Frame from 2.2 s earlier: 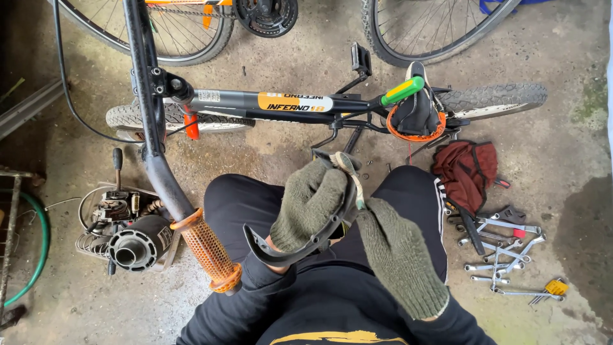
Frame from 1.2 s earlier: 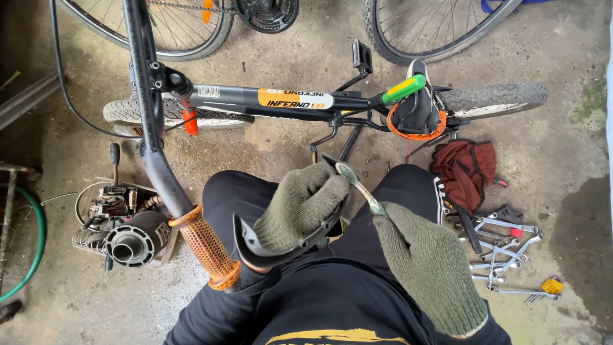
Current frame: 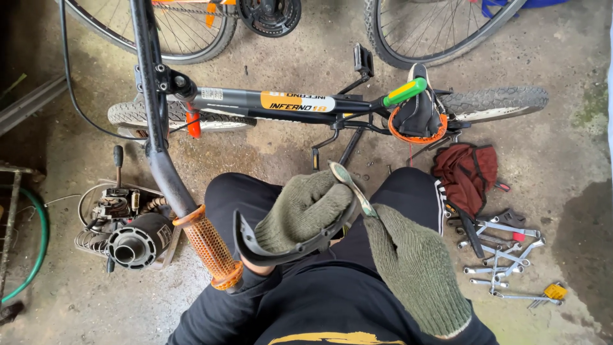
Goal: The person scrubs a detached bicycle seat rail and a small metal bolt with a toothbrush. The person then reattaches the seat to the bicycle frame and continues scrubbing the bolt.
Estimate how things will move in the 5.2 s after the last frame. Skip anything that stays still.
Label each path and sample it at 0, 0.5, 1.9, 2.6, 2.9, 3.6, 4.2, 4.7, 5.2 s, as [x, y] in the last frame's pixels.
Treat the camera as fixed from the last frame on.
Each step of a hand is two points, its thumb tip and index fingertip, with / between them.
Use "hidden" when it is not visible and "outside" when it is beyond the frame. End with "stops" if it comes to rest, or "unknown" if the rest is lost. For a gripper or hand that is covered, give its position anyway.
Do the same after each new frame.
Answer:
toothbrush: [357, 192] [358, 186] [339, 203] [347, 188] [382, 171] [362, 168] [346, 143] stops
curved black plastic seat rail: [308, 246] [308, 236] [320, 181] [314, 164] [311, 176] [312, 186] [344, 181] [370, 170] [444, 98]
left hand: [344, 191]/[352, 204] [341, 178]/[354, 193] [317, 130]/[330, 121] [295, 120]/[308, 111] [301, 130]/[315, 120] [312, 154]/[325, 149] [358, 142]/[354, 153] [376, 154]/[370, 150] [341, 155]/[343, 158]
right hand: [372, 227]/[375, 209] [369, 222]/[374, 207] [346, 240]/[348, 237] [350, 209]/[354, 200] [374, 185]/[372, 185] [358, 168]/[363, 165] [358, 174]/[348, 171] [378, 166]/[374, 159] [428, 99]/[436, 104]

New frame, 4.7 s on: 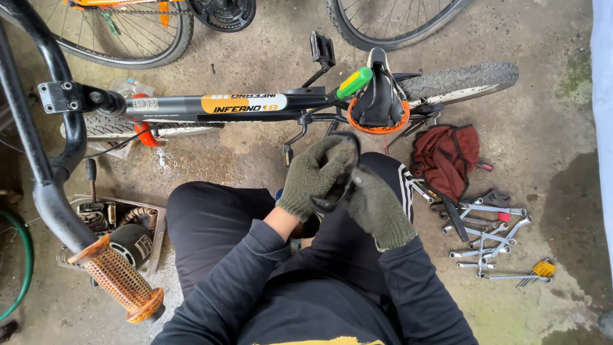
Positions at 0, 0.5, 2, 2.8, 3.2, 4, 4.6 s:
curved black plastic seat rail: [345, 177] [422, 93] [331, 229] [270, 262] [261, 277] [264, 282] [281, 280]
black and orange bicycle seat: [378, 99] [378, 99] [278, 251] [273, 239] [257, 247] [262, 241] [257, 255]
left hand: [345, 163]/[343, 157] [312, 165]/[317, 167] [295, 236]/[303, 217] [270, 249]/[277, 233] [251, 259]/[261, 246] [255, 245]/[266, 238] [253, 211]/[274, 212]
right hand: [355, 172]/[352, 163] [406, 94]/[415, 99] [310, 233]/[312, 220] [272, 275]/[273, 256] [267, 289]/[255, 266] [271, 291]/[258, 272] [308, 239]/[303, 218]

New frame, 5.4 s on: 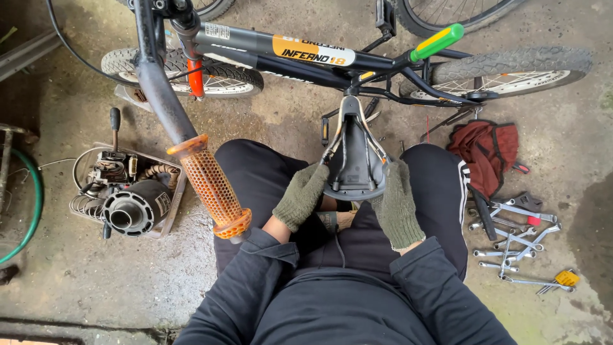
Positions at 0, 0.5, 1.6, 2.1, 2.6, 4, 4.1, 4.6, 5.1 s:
curved black plastic seat rail: [354, 195] [348, 192] [342, 184] [340, 183] [342, 186] [338, 184] [338, 181] [332, 184] [339, 182]
black and orange bicycle seat: [353, 155] [352, 154] [349, 142] [341, 140] [340, 145] [351, 143] [351, 142] [348, 144] [354, 139]
left hand: [328, 168]/[332, 172] [324, 162]/[328, 168] [339, 170]/[331, 179] [323, 164]/[322, 171] [326, 162]/[323, 169] [315, 161]/[321, 170] [325, 167]/[326, 175] [320, 165]/[324, 170] [331, 174]/[330, 179]
right hand: [375, 163]/[386, 153] [359, 166]/[375, 153] [347, 163]/[394, 148] [343, 171]/[367, 140] [380, 155]/[367, 145] [344, 172]/[354, 180] [342, 171]/[351, 178] [340, 193]/[356, 168] [350, 184]/[360, 162]

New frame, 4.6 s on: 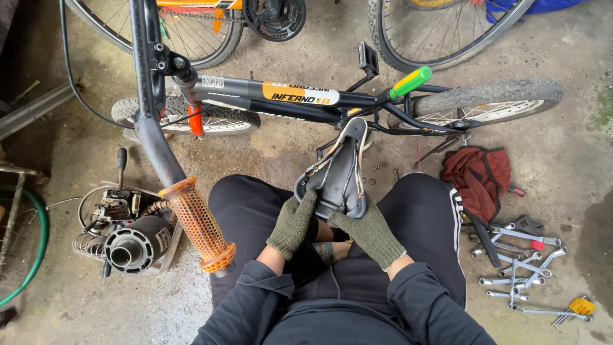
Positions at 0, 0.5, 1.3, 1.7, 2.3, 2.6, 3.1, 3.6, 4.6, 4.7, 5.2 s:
toothbrush: [367, 147] [367, 147] [367, 147] [367, 147] [367, 147] [367, 147] [367, 147] [367, 147] hidden hidden [329, 180]
curved black plastic seat rail: [326, 212] [334, 206] [449, 129] [429, 111] [416, 103] [413, 98] [410, 118] [412, 169] stops
black and orange bicycle seat: [338, 173] [345, 166] [456, 100] [435, 86] [423, 81] [421, 77] [415, 92] [414, 132] stops
left hand: [313, 194]/[318, 199] [324, 203]/[323, 208] [289, 178]/[303, 191] [280, 170]/[293, 185] [290, 163]/[301, 172] [295, 158]/[306, 167] [290, 145]/[305, 150] [274, 135]/[294, 148] [257, 171]/[276, 181] [260, 174]/[278, 183] [265, 174]/[295, 174]
right hand: [334, 220]/[349, 196] [343, 212]/[352, 190] [448, 142]/[456, 128] [436, 124]/[442, 117] [427, 125]/[425, 121] [425, 126]/[423, 121] [430, 140]/[424, 134] [374, 179]/[388, 165] [338, 176]/[345, 179] [338, 176]/[345, 182] [336, 180]/[343, 190]

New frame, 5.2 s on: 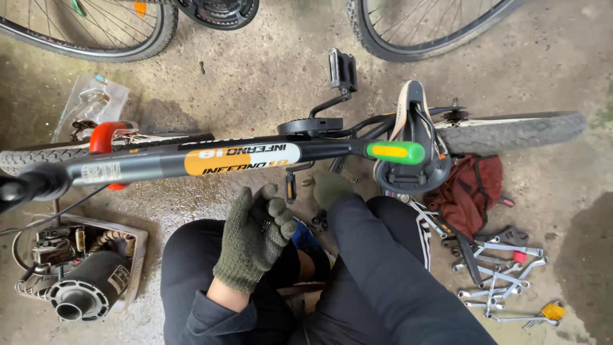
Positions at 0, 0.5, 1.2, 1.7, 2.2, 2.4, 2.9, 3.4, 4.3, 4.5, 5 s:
toothbrush: [309, 181] [357, 216] [302, 280] [316, 272] [321, 258] [325, 252] [345, 242] [351, 260] [348, 280] [341, 247] [333, 238]
small metal bolt: hidden [275, 251] [280, 263] [287, 264] [296, 250] [298, 247] [303, 255] [307, 257] [306, 250] stops
left hand: [241, 190]/[272, 187] [248, 215]/[276, 208] [263, 226]/[287, 214] [272, 222]/[294, 221] [273, 230]/[295, 218] [279, 229]/[302, 220] [292, 254]/[301, 262] [298, 264]/[307, 264] [303, 262]/[310, 270] [295, 254]/[308, 249] [299, 256]/[311, 248]
right hand: [317, 181]/[324, 189] [335, 212]/[341, 207] [293, 273]/[288, 256] [300, 269]/[300, 255] [297, 265]/[302, 244] [301, 260]/[303, 242] [307, 254]/[313, 246] [317, 269]/[311, 250] [318, 263]/[313, 247] [326, 258]/[324, 216] [333, 260]/[338, 228]

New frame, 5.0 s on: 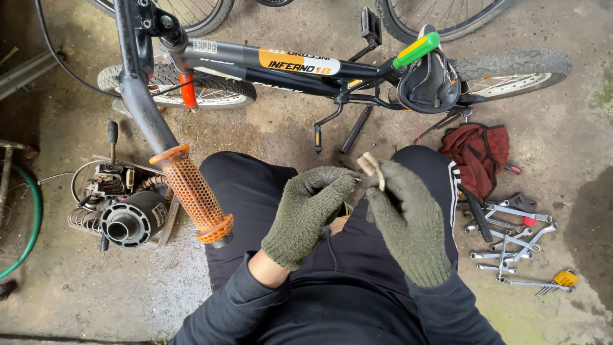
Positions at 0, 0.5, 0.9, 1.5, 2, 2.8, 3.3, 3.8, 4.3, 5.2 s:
toothbrush: [378, 175] [362, 181] [358, 175] [350, 177] [352, 173] [349, 173] [349, 172] [350, 176] stops
small metal bolt: [357, 178] [343, 168] [340, 164] [327, 156] [330, 157] [330, 159] [334, 164] [331, 162] [344, 171] [338, 165]
left hand: [347, 184]/[356, 182] [340, 175]/[351, 172] [328, 168]/[342, 168] [315, 158]/[326, 159] [324, 159]/[337, 161] [323, 163]/[333, 168] [323, 163]/[335, 170] [327, 163]/[336, 176] [336, 168]/[344, 175] [330, 167]/[339, 175]
right hand: [374, 200]/[384, 167] [355, 212]/[369, 173] [351, 204]/[360, 163] [347, 205]/[350, 167] [348, 200]/[354, 162] [347, 202]/[351, 165] [346, 201]/[350, 164] [352, 204]/[354, 169] stops

